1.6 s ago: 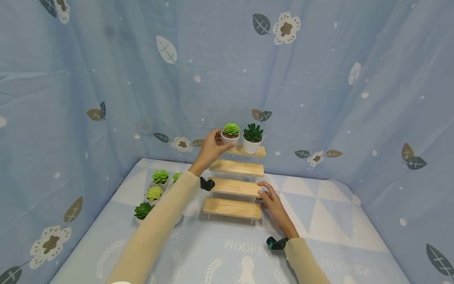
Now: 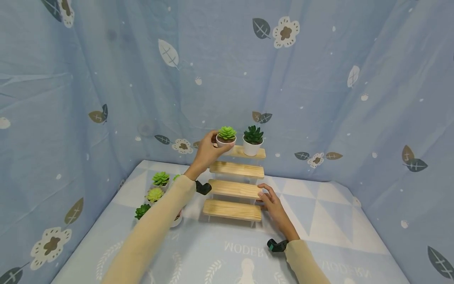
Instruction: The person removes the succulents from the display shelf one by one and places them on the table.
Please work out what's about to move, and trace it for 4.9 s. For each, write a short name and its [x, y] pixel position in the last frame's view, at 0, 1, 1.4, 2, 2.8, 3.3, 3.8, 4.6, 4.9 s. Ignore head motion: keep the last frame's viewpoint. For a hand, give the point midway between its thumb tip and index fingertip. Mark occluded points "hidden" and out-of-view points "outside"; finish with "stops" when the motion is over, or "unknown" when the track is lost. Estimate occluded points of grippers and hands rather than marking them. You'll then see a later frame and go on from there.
light green succulent in white pot: [226, 139] [217, 151] [211, 159] [194, 173] [169, 192] [162, 209] [152, 218] [151, 236] [149, 240]
left hand: [225, 138] [216, 151] [210, 160] [192, 173] [165, 192] [159, 208] [151, 218] [149, 235] [148, 238]

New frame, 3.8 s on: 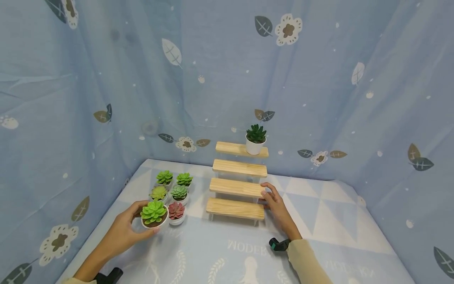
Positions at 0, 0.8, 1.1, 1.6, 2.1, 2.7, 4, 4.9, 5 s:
light green succulent in white pot: [155, 215] [154, 233] [152, 237] [145, 240] [140, 238] [138, 236] stops
left hand: [154, 215] [153, 232] [152, 235] [146, 239] [139, 238] [138, 233] [192, 169] [230, 147] [234, 145]

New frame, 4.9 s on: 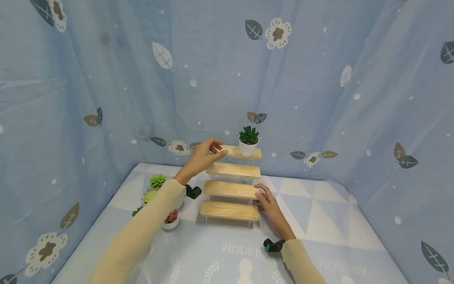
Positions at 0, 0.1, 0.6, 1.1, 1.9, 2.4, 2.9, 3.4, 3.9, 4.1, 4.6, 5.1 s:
dark green succulent in white pot: [248, 141] [248, 141] [248, 141] [248, 140] [248, 140] [247, 140] [244, 141] [240, 144] [236, 149] [234, 152] [228, 159] [222, 171]
left hand: [223, 149] [226, 147] [236, 144] [242, 141] [245, 139] [244, 139] [242, 140] [238, 144] [234, 150] [233, 154] [226, 160] [221, 172]

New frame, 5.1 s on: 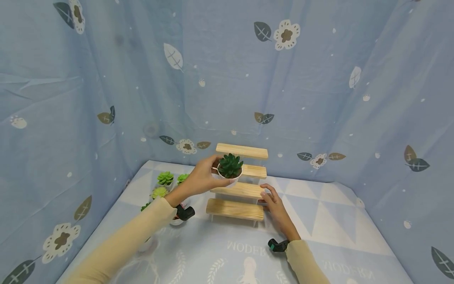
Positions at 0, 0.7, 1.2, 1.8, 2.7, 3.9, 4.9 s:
dark green succulent in white pot: [229, 170] [217, 182] [208, 190] [196, 202] [186, 219] [175, 235] [172, 232]
left hand: [228, 170] [215, 182] [206, 190] [193, 201] [184, 220] [174, 235] [169, 233]

